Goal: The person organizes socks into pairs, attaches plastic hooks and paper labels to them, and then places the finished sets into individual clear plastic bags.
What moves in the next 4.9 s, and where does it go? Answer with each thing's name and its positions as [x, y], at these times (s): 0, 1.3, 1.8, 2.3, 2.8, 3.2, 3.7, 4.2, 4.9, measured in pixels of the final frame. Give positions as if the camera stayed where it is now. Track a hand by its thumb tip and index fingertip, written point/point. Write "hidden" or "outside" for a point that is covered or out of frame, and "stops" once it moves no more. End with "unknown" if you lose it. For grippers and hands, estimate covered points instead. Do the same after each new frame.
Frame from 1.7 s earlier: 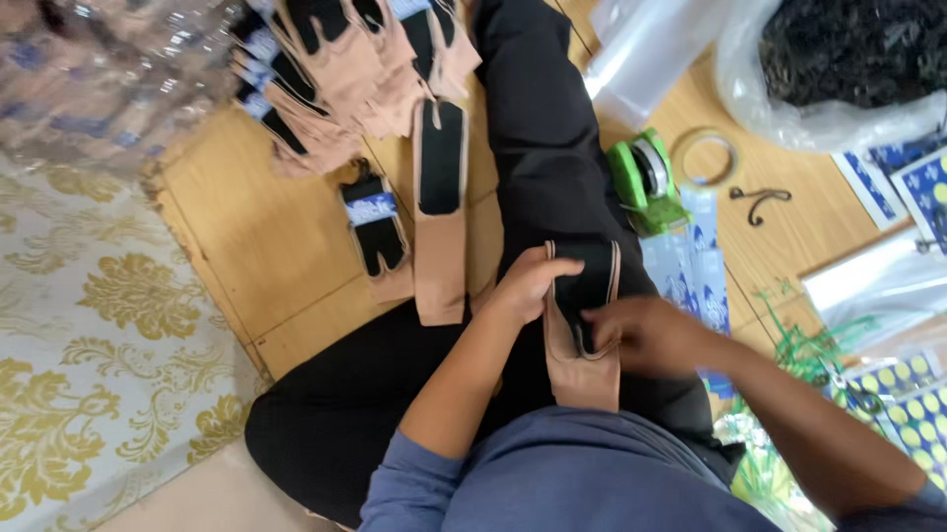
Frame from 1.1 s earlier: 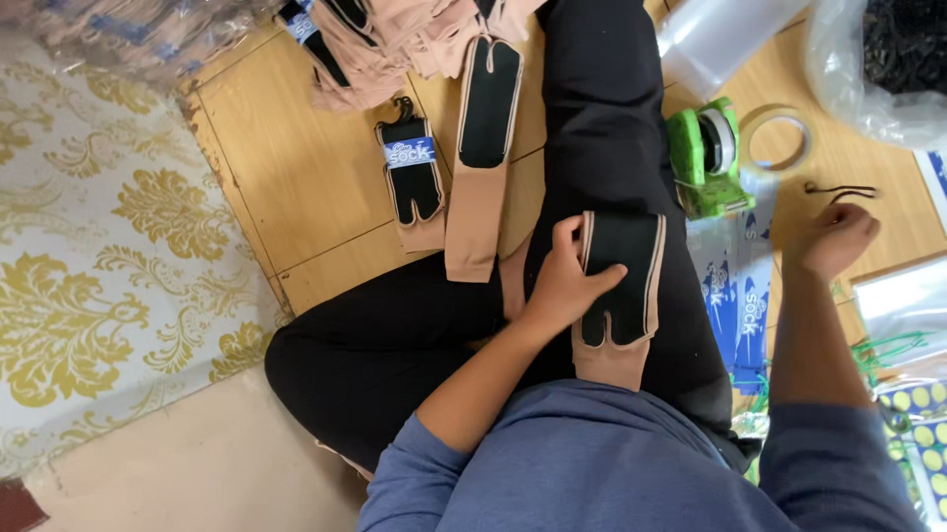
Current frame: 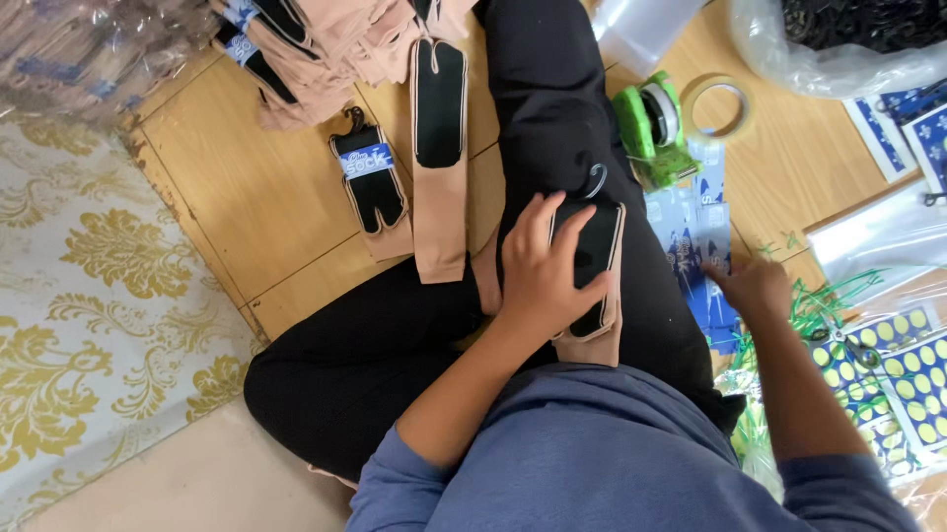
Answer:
beige and black toe sock pair: [595, 278] [592, 280] [589, 278] [580, 188] [578, 186] [573, 193] [575, 190] [572, 184] [352, 188]
black plastic hook: [596, 182] [591, 174] [610, 195] [624, 278] [625, 274] [621, 289] [626, 279] [631, 279] [333, 117]
blue paper sock label: [713, 266] [574, 228] [591, 246] [650, 203] [653, 199] [591, 244] [603, 230] [599, 233] [344, 154]
left hand: [606, 271]/[591, 211] [567, 251]/[565, 236] [563, 241]/[548, 232] [567, 250]/[586, 251] [582, 259]/[608, 240] [575, 245]/[575, 239] [579, 231]/[586, 224] [577, 227]/[587, 223] [369, 226]/[321, 195]
right hand: [701, 264]/[736, 295] [590, 220]/[622, 194] [620, 240]/[629, 219] [667, 240]/[659, 230] [661, 215]/[670, 216] [599, 249]/[619, 246] [677, 155]/[679, 162] [608, 217]/[609, 198] [410, 153]/[405, 126]

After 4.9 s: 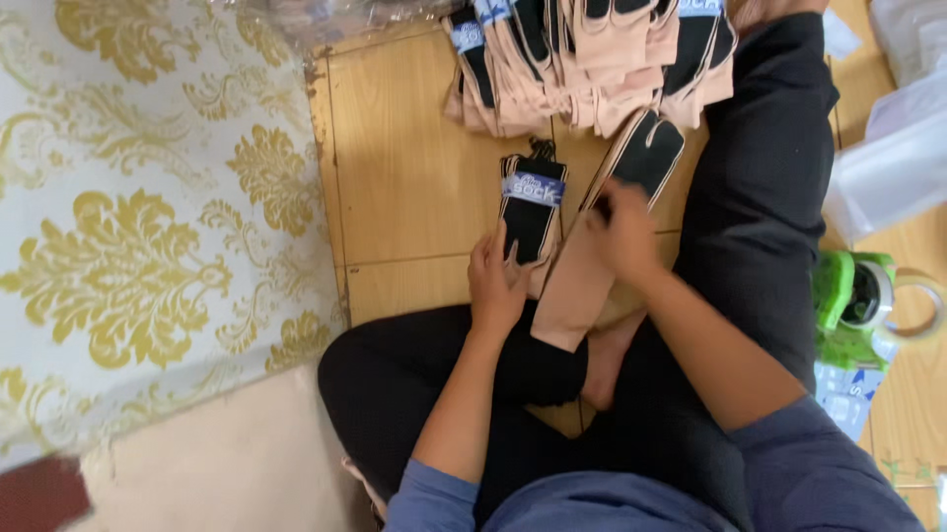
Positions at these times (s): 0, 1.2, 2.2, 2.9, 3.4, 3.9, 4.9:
beige and black toe sock pair: [610, 222] [802, 356] [752, 426] [757, 437] [770, 454] [750, 445] [746, 430]
black plastic hook: hidden hidden outside outside [766, 339] [748, 335] [804, 340]
left hand: [528, 268]/[498, 219] [728, 496]/[745, 488] [765, 381]/[763, 370] [777, 389]/[774, 374] [778, 426]/[784, 380] [767, 423]/[787, 384] [711, 456]/[694, 373]
right hand: [590, 212]/[600, 186] [892, 209]/[904, 193] outside outside [795, 332]/[790, 322] [780, 316]/[762, 315] [809, 459]/[826, 487]

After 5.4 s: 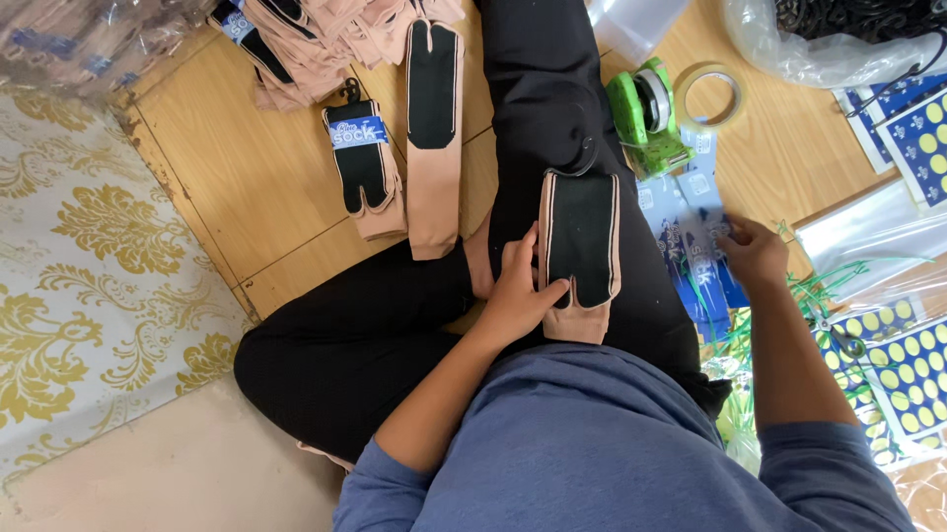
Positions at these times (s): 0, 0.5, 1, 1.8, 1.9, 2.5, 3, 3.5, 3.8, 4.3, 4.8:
beige and black toe sock pair: [580, 254] [579, 250] [581, 254] [571, 168] [574, 176] [564, 173] stops
black plastic hook: [583, 152] [583, 147] [584, 148] [604, 267] [607, 269] [607, 272] [608, 271] [609, 263] [609, 267] stops
blue paper sock label: [710, 236] [704, 202] [589, 202] [628, 194] [644, 195] [585, 223] [589, 218] [595, 212] [589, 216] stops
left hand: [566, 280]/[535, 222] [550, 267]/[522, 214] [564, 193]/[546, 150] [560, 223]/[565, 230] [557, 235]/[564, 243] [554, 226]/[572, 191] [570, 225]/[584, 217] [554, 237]/[590, 227] [563, 244]/[589, 232] stops
right hand: [721, 236]/[728, 224] [716, 211]/[727, 222] [601, 205]/[610, 174] [622, 201]/[610, 194] [642, 200]/[642, 188] [586, 241]/[615, 215] [605, 218]/[637, 190] [671, 176]/[673, 179] [612, 200]/[581, 173] [615, 206]/[587, 184] [608, 209]/[599, 205]

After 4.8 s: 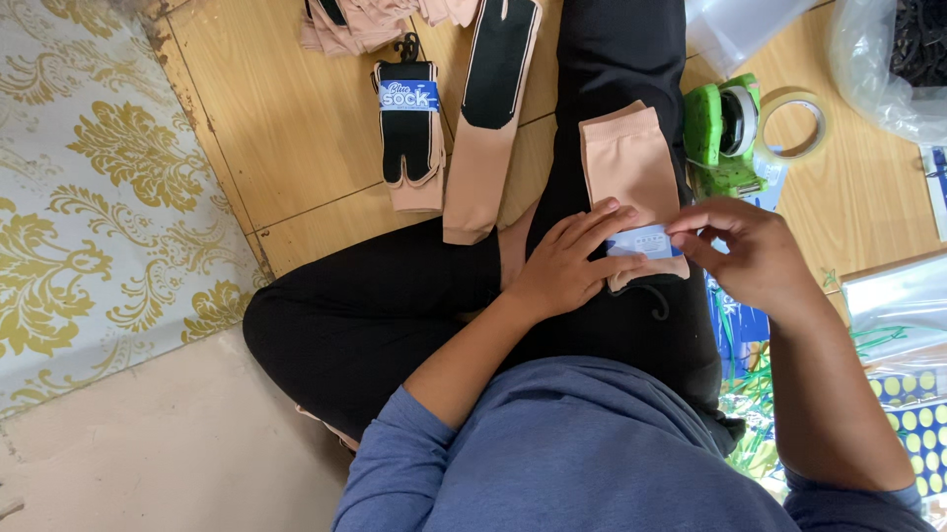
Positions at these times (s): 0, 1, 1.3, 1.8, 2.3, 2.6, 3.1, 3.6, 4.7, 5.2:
beige and black toe sock pair: [632, 186] [401, 144] [404, 138] [398, 154] stops
black plastic hook: [656, 300] [393, 45] [400, 57] [410, 59] stops
blue paper sock label: [642, 242] [392, 104] [394, 119] stops
beige and black toe sock pair: [490, 120] [490, 120] [501, 128] [644, 114] [630, 260] [613, 267] [607, 277] [613, 276] [629, 273] [624, 273]
left hand: [611, 267]/[643, 258] [383, 116]/[345, 91] [401, 149]/[349, 120] [566, 282]/[577, 278] [632, 145]/[675, 168] [649, 208]/[649, 196] [655, 218]/[656, 209] [655, 216]/[656, 204] [673, 209]/[674, 198] [663, 211]/[668, 202]
right hand: [677, 240]/[668, 234] [531, 88]/[522, 61] [525, 11]/outside outside [666, 272]/[651, 275] outside outside [945, 74]/outside outside outside

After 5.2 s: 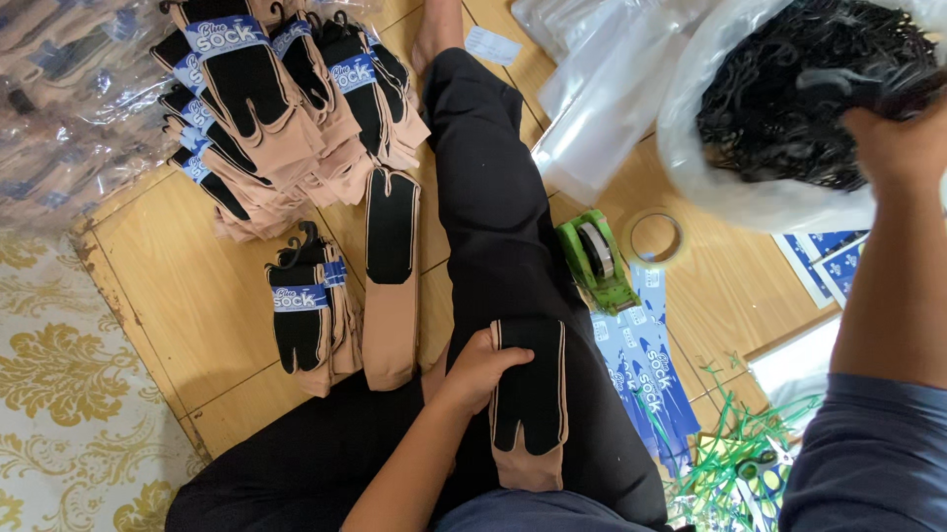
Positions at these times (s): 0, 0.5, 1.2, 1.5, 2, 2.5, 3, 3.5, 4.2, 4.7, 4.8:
beige and black toe sock pair: [528, 402] [529, 403] [528, 405] [527, 404] [528, 408] [526, 405] [522, 413] [524, 416] [512, 420] [521, 433] [523, 450]
bunch of black plastic hooks: hidden hidden [828, 236] [759, 297] [729, 274] [722, 281] stops
black plastic hook: hidden hidden hidden hidden hidden [784, 275] [770, 271] [477, 328] [511, 323] [509, 334] [516, 326]
left hand: [533, 355]/[539, 341] [534, 354]/[537, 340] [533, 356]/[535, 342] [530, 358]/[531, 343] [530, 358]/[529, 349] [530, 358]/[530, 344] [517, 373]/[519, 348] [509, 392]/[492, 347] [497, 416]/[492, 366] [522, 425]/[492, 366] [558, 417]/[534, 359]
right hand: [843, 112]/[898, 82] [727, 171]/[805, 133] [802, 245]/[839, 220] [758, 306]/[793, 268] [727, 289]/[737, 275] [793, 281]/[789, 268] [789, 278]/[795, 273] [482, 305]/[475, 299] [581, 302]/[564, 286] [658, 385]/[680, 388] [675, 390]/[679, 398]

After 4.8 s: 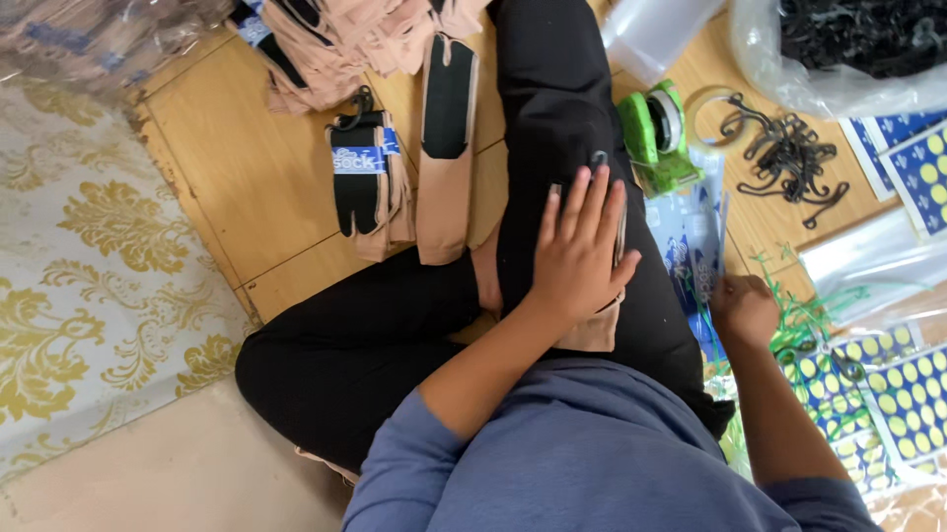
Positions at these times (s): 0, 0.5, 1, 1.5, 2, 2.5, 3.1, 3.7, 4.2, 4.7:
beige and black toe sock pair: [595, 281] [590, 254] [585, 266] [587, 268] [590, 264] [581, 183] [574, 180] [572, 182] [572, 184] [552, 188]
black plastic hook: [599, 160] [597, 169] [602, 170] [608, 170] [613, 171] [629, 275] [624, 274] [628, 279] [628, 271] [492, 195]
blue paper sock label: [716, 244] [728, 186] [616, 185] [616, 202] [599, 227] [647, 200] [648, 212] [601, 236] [601, 226] [585, 225]
left hand: [630, 255]/[617, 187] [616, 297]/[612, 242] [557, 203]/[570, 187] [580, 185]/[598, 171] [576, 218]/[553, 211] [576, 249]/[581, 264] [581, 254]/[584, 263] [578, 240]/[583, 223] [574, 234]/[580, 226] [552, 230]/[562, 216]
right hand: [721, 279]/[723, 287] [684, 221]/[682, 219] [613, 225]/[638, 203] [635, 205]/[646, 180] [629, 231]/[631, 215] [664, 236]/[640, 227] [642, 224]/[644, 223] [601, 244]/[636, 224] [680, 188]/[678, 198] [612, 214]/[612, 178]

